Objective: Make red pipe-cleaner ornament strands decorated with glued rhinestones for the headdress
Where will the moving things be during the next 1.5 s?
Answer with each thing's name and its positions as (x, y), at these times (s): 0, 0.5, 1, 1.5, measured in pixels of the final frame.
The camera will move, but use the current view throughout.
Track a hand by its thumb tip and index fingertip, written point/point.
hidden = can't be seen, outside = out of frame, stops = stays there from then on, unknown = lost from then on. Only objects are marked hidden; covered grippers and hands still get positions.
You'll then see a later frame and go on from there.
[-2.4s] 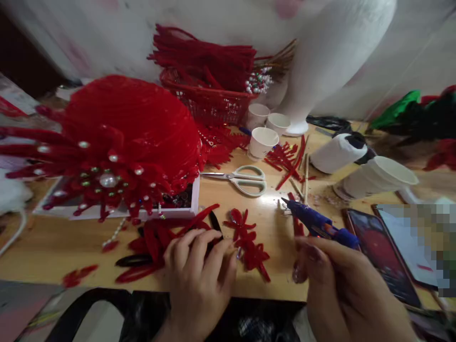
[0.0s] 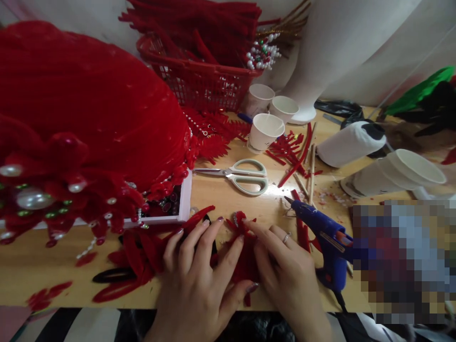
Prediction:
left hand: (240, 275)/(243, 239) (234, 269)/(235, 244) (223, 265)/(230, 254) (224, 328)/(249, 316)
right hand: (262, 239)/(244, 223) (269, 252)/(250, 244) (273, 248)/(260, 233) (269, 317)/(255, 332)

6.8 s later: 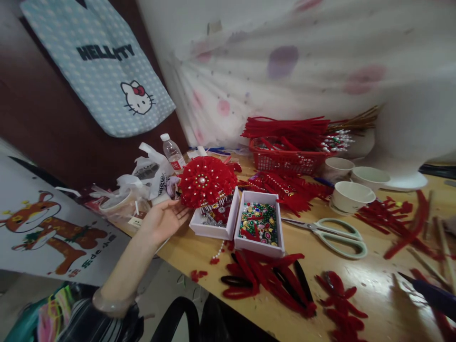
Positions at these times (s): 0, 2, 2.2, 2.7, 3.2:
red pipe-cleaner ornament strand: (341, 310) (341, 310) (341, 310) (353, 330) (353, 329)
left hand: (180, 198)/(185, 196) (332, 262)/(342, 264) (344, 275)/(357, 287) (336, 276)/(342, 282) (335, 275)/(343, 283)

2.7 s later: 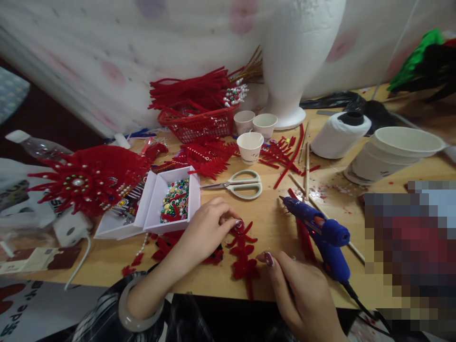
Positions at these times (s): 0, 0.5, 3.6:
left hand: (235, 219)/(239, 222) (235, 218)/(240, 222) (172, 195)/(178, 199)

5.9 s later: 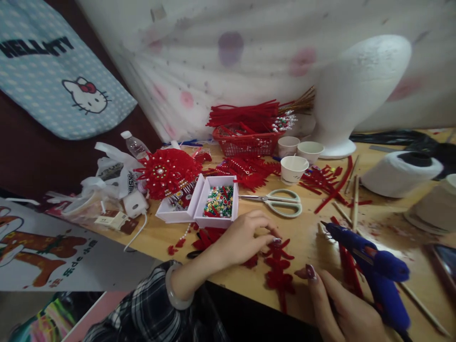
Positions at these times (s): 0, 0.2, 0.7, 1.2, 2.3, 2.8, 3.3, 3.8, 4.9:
left hand: (275, 237)/(281, 240) (273, 235)/(279, 237) (274, 233)/(279, 235) (276, 234)/(280, 235) (264, 253)/(276, 239) (254, 247)/(276, 237) (249, 244)/(273, 233) (267, 233)/(276, 226) (273, 231)/(271, 214)

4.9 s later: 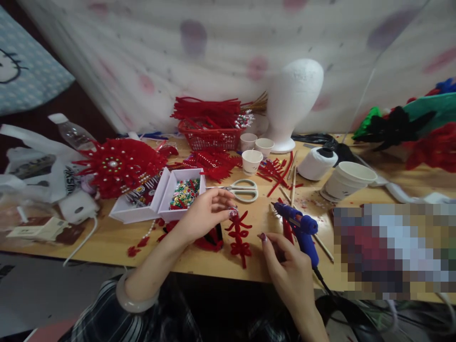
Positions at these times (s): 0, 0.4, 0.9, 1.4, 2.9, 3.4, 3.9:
red pipe-cleaner ornament strand: (239, 237) (241, 232) (232, 230) (63, 135) (98, 127) (94, 127) (103, 124)
left hand: (234, 213)/(233, 199) (242, 214)/(235, 195) (230, 208)/(226, 189) (61, 97)/(60, 85) (69, 100)/(81, 102) (74, 101)/(84, 99) (34, 89)/(48, 88)
right hand: (265, 238)/(259, 241) (247, 242)/(246, 230) (233, 231)/(233, 237) (80, 146)/(105, 152) (107, 133)/(114, 136) stops

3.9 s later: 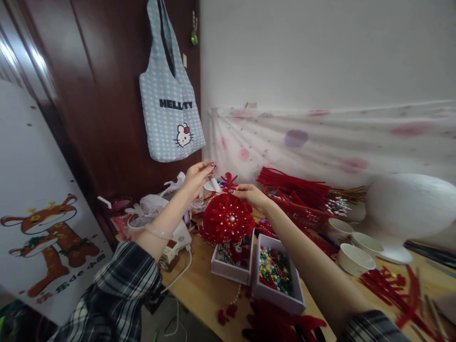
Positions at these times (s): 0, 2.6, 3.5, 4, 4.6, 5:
red pipe-cleaner ornament strand: (229, 184) (236, 180) (373, 335) outside outside outside
left hand: (214, 163)/(214, 160) (233, 160)/(238, 162) (325, 261)/(330, 264) (391, 336)/(387, 325) outside outside
right hand: (229, 189)/(228, 192) (235, 176)/(234, 179) outside outside outside outside

